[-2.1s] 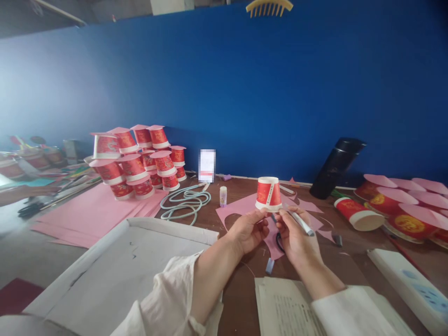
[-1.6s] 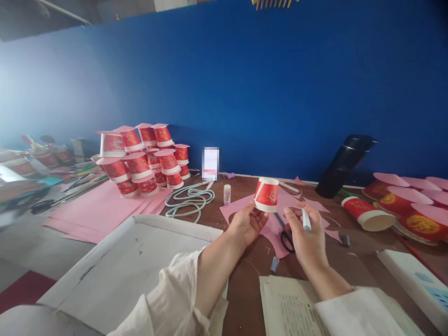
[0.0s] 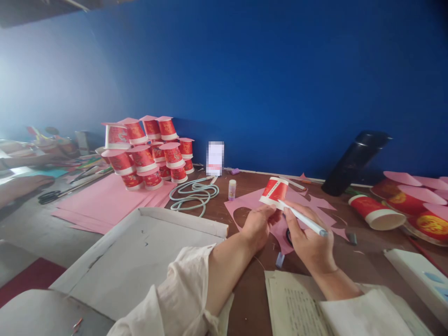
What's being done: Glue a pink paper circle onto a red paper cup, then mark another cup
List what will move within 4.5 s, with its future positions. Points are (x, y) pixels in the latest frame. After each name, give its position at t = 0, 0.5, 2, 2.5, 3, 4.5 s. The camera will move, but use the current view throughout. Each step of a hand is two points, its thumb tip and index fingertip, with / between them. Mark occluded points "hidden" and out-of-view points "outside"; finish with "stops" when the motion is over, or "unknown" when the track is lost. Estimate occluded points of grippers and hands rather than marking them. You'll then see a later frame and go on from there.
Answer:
white marker pen: (304, 218) (303, 218) (305, 219) (304, 219) (304, 219) (314, 218)

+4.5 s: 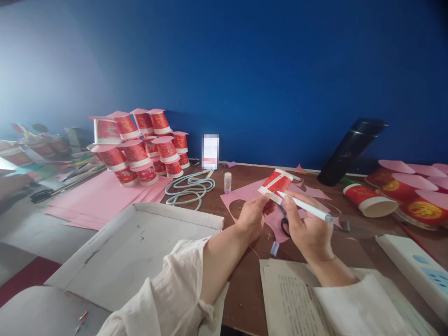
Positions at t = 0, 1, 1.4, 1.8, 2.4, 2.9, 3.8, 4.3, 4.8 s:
left hand: (272, 191)/(273, 194) (269, 190)/(271, 192) (265, 190)/(270, 191) (262, 192)/(269, 191) (262, 191)/(269, 190) (260, 191)/(267, 190) (258, 190)/(264, 189) stops

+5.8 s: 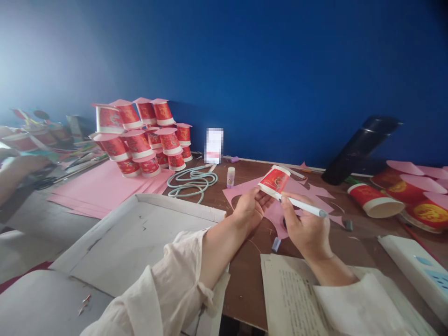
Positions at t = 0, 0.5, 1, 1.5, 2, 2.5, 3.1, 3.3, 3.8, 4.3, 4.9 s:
left hand: (260, 186)/(265, 184) (260, 185)/(266, 183) (259, 184)/(263, 183) (271, 187)/(273, 187) (275, 189)/(276, 190) stops

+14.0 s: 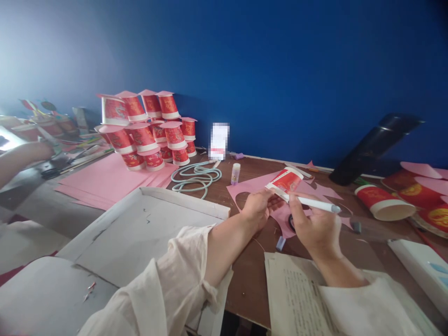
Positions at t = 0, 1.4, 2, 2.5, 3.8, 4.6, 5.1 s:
white marker pen: (315, 203) (315, 203) (322, 204) (319, 202) (329, 203) (342, 200) (324, 204)
left hand: (275, 188)/(280, 188) (273, 188)/(278, 188) (274, 189)/(281, 187) (273, 189)/(280, 187) (270, 186)/(275, 185) (282, 193)/(286, 192) (284, 195)/(288, 194)
right hand: (293, 197)/(290, 194) (292, 197)/(289, 194) (301, 194)/(298, 190) (295, 196)/(294, 195) (314, 188)/(315, 185) (331, 188)/(334, 180) (302, 195)/(297, 189)

